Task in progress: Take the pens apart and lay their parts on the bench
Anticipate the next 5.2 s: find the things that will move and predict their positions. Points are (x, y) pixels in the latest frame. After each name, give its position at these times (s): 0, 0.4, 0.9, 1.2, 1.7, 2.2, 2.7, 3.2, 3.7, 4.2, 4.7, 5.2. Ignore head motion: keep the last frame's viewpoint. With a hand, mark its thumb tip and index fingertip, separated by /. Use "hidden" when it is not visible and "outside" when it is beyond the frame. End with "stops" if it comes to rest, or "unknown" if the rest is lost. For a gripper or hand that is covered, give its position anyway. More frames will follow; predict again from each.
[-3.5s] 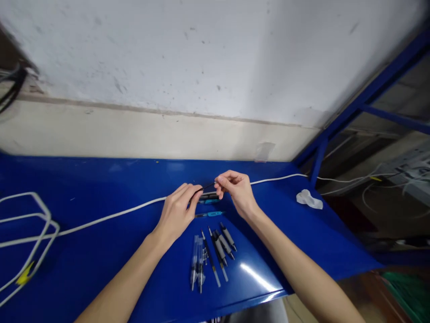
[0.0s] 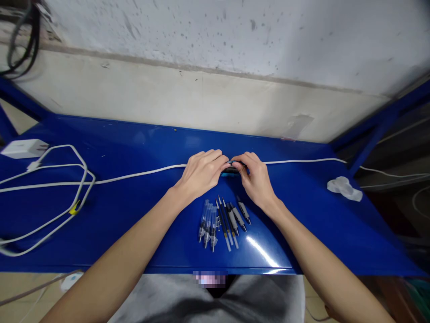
blue pen grip section: (233, 162) (236, 167) (234, 168) (234, 167) (235, 166) (234, 168) (238, 163) (246, 162) (250, 168) (236, 189) (234, 196) (233, 202)
black ink refill: hidden hidden hidden hidden hidden hidden (227, 163) (230, 159) (229, 153) (228, 153) (225, 153) (223, 151)
left hand: (228, 164)/(225, 164) (219, 163)/(219, 171) (213, 168)/(217, 173) (214, 169)/(217, 174) (215, 167)/(216, 174) (217, 166)/(216, 175) (228, 165)/(223, 166) (222, 159)/(224, 159) (214, 153)/(216, 156) (211, 153)/(216, 157) (208, 153)/(214, 157) (206, 152)/(212, 155)
right hand: (234, 162)/(230, 165) (232, 165)/(230, 167) (229, 167)/(229, 167) (228, 168)/(224, 171) (230, 167)/(229, 169) (231, 167)/(226, 167) (237, 164)/(231, 166) (240, 159)/(236, 161) (236, 162)/(233, 171) (220, 195)/(218, 201) (219, 204)/(217, 213) (215, 209)/(214, 216)

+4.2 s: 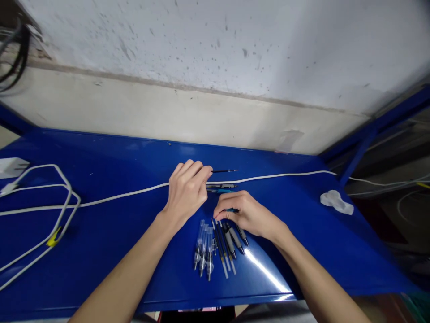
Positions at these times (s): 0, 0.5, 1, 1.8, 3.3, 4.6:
clear pen barrel with blue clicker: hidden hidden hidden hidden (192, 186) (190, 232)
blue pen grip section: (232, 211) (231, 218) (229, 224) (248, 243) stops
black ink refill: (224, 171) (223, 171) (221, 169) (223, 170) (212, 180) (220, 237)
left hand: (206, 172)/(212, 175) (203, 171)/(209, 174) (201, 170)/(207, 173) (213, 175)/(216, 176) (198, 182)/(196, 185) (203, 181)/(196, 192)
right hand: (215, 217)/(214, 223) (215, 225)/(213, 235) (210, 231)/(210, 238) (233, 182)/(234, 170) (229, 180)/(229, 191) (216, 230)/(223, 225)

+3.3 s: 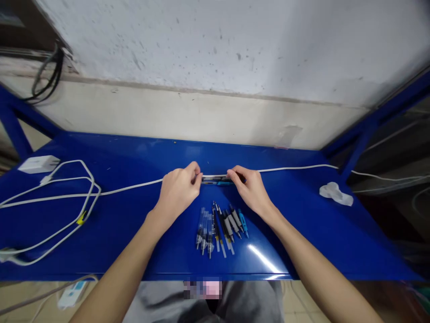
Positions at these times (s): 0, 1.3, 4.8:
clear pen barrel with blue clicker: (196, 179) (193, 218) (193, 218)
black ink refill: (215, 176) (218, 224) (221, 225)
right hand: (228, 171)/(229, 182) (217, 217)/(223, 212) unknown

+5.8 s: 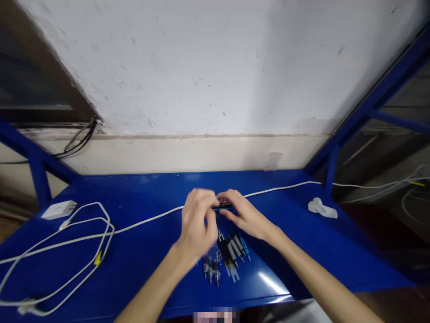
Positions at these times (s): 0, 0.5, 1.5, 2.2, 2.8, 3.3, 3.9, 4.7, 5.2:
clear pen barrel with blue clicker: hidden hidden (211, 209) (208, 207) (210, 194) (209, 198) (219, 193) (213, 196) hidden
blue pen grip section: hidden hidden (223, 208) (220, 207) (218, 195) (216, 199) (224, 193) hidden hidden
right hand: (223, 212)/(218, 201) (217, 226)/(220, 218) (220, 212)/(221, 210) (222, 212)/(224, 209) (220, 193)/(220, 200) (218, 196)/(219, 208) (223, 192)/(221, 197) (219, 198)/(218, 202) (225, 197)/(216, 196)

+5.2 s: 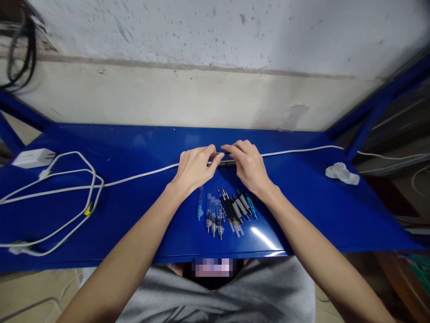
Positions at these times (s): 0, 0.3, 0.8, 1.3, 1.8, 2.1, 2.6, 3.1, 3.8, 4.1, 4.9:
blue pen grip section: hidden hidden hidden (245, 152) (238, 167) (232, 187) (229, 194) (235, 175) (255, 202) stops
black ink refill: (221, 153) (223, 152) (224, 153) (221, 148) (221, 148) (220, 148) (222, 148) (226, 150) (233, 150) (236, 148) (232, 202)
left hand: (218, 154)/(213, 159) (220, 154)/(220, 152) (215, 155)/(219, 156) (204, 149)/(208, 154) (204, 151)/(210, 155) (205, 150)/(209, 156) (206, 151)/(210, 156) (211, 153)/(215, 158) (219, 155)/(224, 160) (219, 155)/(224, 154) (214, 158)/(212, 163)
right hand: (234, 154)/(222, 152) (236, 156)/(222, 154) (231, 153)/(226, 155) (236, 149)/(235, 155) (221, 179)/(220, 177) (219, 201)/(218, 203) (222, 207)/(220, 210) (225, 183)/(224, 184) (243, 155)/(246, 143) (252, 136)/(254, 143) (218, 182)/(221, 179)

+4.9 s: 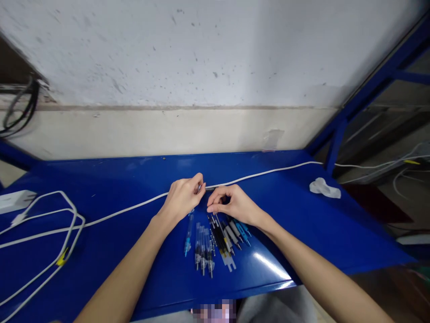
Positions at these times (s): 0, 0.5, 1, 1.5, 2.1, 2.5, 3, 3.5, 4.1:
clear pen barrel with blue clicker: (196, 196) (195, 194) (196, 193) (195, 193) (191, 196) (191, 197) (191, 198) (192, 197) (183, 200)
black ink refill: (220, 231) (220, 245) stops
left hand: (202, 185)/(200, 189) (201, 185)/(199, 190) (203, 186)/(199, 191) (201, 185)/(198, 190) (199, 183)/(196, 187) (199, 183)/(196, 186) (199, 183)/(197, 186) (199, 183)/(196, 187) (191, 181)/(187, 187)
right hand: (204, 211)/(209, 207) (210, 199)/(213, 201) (211, 204)/(213, 206) (210, 205)/(213, 206) (209, 219)/(214, 219) (208, 220)/(213, 219) (202, 215)/(208, 216) (202, 218)/(209, 218) (207, 211)/(212, 210)

